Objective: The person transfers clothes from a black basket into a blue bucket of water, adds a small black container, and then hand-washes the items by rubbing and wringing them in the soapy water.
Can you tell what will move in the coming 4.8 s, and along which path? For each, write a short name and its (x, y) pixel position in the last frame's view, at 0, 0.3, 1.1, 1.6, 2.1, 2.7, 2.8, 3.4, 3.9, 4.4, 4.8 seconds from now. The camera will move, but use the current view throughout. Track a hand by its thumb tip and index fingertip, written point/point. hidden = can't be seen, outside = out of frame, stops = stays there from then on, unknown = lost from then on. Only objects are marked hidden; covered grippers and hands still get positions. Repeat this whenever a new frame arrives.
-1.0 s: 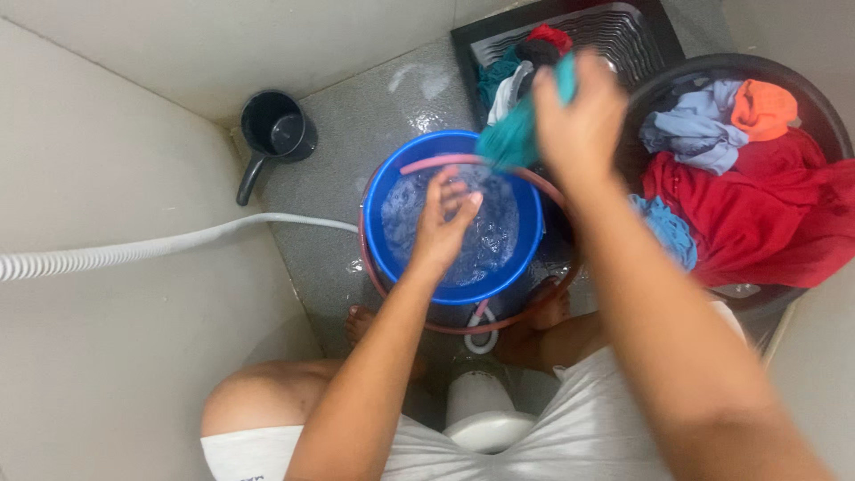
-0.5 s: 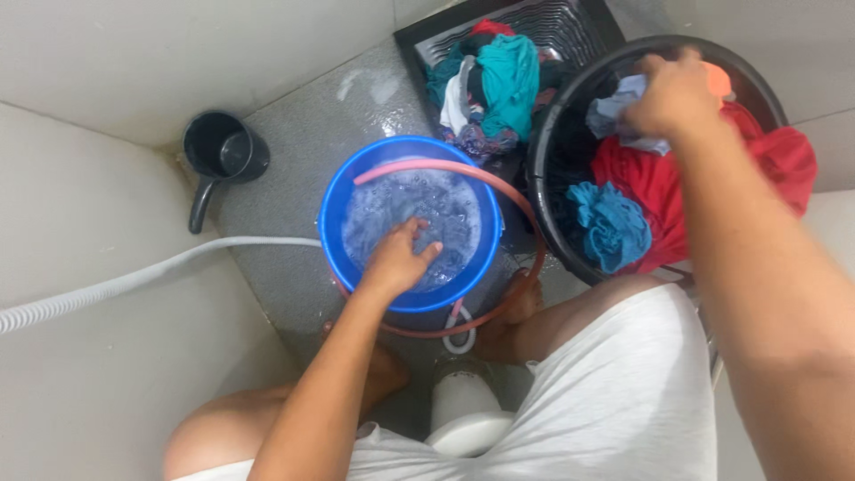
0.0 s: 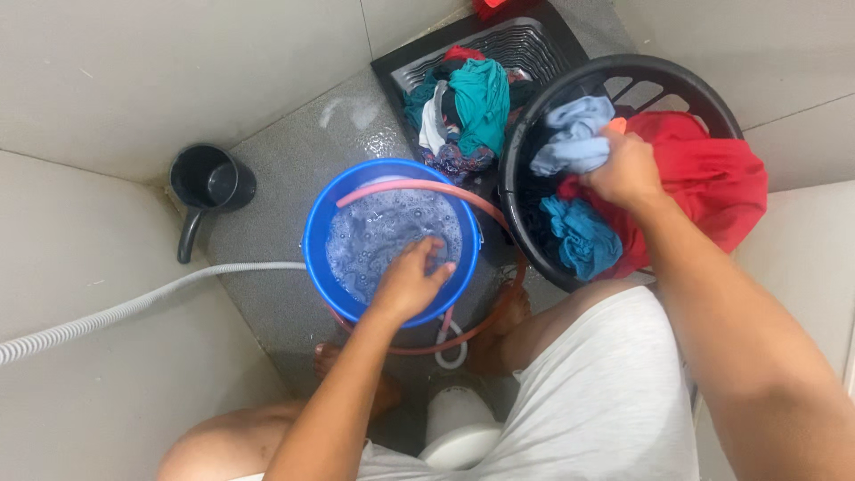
bunch of light blue and orange clothes: (580, 135) (592, 130) (375, 248) (380, 217) stops
large red garment: (695, 180) (695, 180) (533, 225) (534, 212) (421, 227) (434, 245) (440, 257) (440, 251) (428, 264) stops
bright blue cloth: (581, 237) (581, 237) (581, 237) (581, 237) (581, 237) (581, 237) (581, 237) (581, 237) (563, 249) (417, 279) (399, 249)
left hand: (453, 265)/(441, 242) (537, 247)/(487, 163) (399, 278)/(372, 250) (490, 250)/(488, 210) (344, 271)/(342, 228) (395, 282)/(398, 254) (400, 276)/(399, 260) (405, 259)/(392, 243) (406, 289)/(392, 262) (430, 280)/(427, 247) (378, 280)/(363, 241)
right hand: (582, 177)/(599, 136) (584, 170)/(599, 125) (489, 216)/(476, 171) (597, 197)/(604, 170) (417, 265)/(412, 208) (414, 271)/(411, 244) (412, 278)/(413, 264) (415, 273)/(412, 265) (555, 255)/(545, 208) (460, 262)/(456, 202) (473, 236)/(473, 215)

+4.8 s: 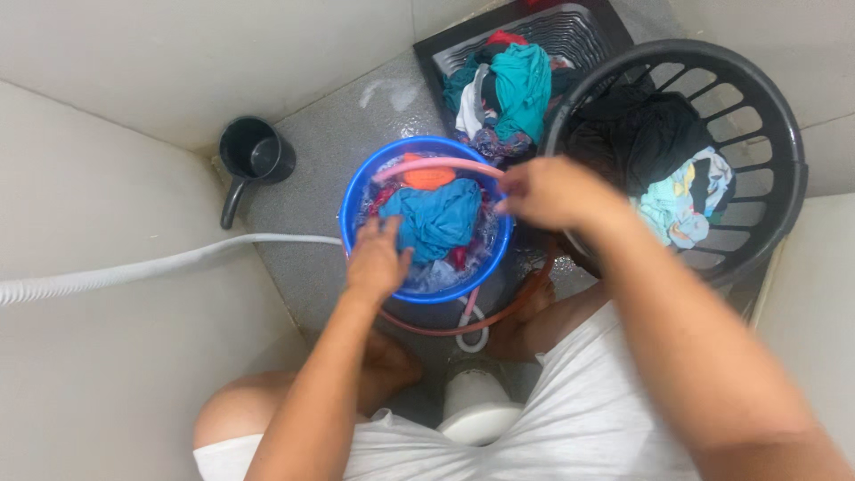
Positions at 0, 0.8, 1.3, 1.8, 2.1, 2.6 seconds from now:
black garment: (635, 138) (625, 154) (586, 162) (418, 193) (454, 212) (428, 213)
left hand: (409, 253)/(396, 215) (427, 272)/(425, 268) (469, 244)/(471, 199) (370, 228)/(366, 202) (422, 243)/(420, 198) (432, 268)/(424, 240)
right hand: (506, 213)/(506, 194) (568, 225)/(549, 201) (625, 164)/(620, 118) (431, 214)/(439, 176) (522, 202)/(526, 158) (444, 241)/(427, 197)

